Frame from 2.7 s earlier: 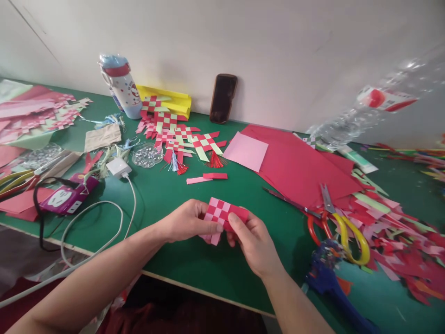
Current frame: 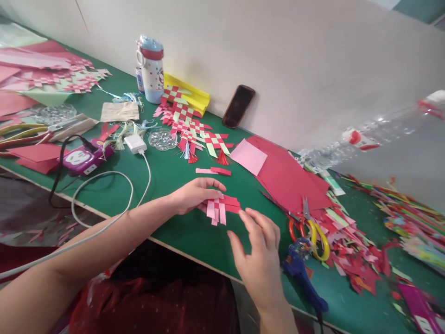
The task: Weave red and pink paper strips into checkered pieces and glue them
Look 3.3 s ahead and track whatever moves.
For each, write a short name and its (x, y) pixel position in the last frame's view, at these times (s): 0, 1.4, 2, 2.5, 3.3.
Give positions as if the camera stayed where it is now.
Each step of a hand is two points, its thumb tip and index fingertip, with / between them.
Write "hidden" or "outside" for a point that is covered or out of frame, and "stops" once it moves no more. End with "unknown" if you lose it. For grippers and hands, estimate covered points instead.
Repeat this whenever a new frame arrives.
red and pink woven paper piece: (220, 207) (222, 214) (223, 215) (224, 208) (205, 222)
left hand: (229, 194)/(225, 191) (230, 214)/(219, 212) (232, 209)/(221, 210) (233, 206)/(222, 204) (204, 225)/(204, 201)
right hand: (235, 230)/(237, 212) (254, 208)/(238, 205) (241, 214)/(230, 210) (233, 217)/(223, 229) (240, 237)/(232, 233)

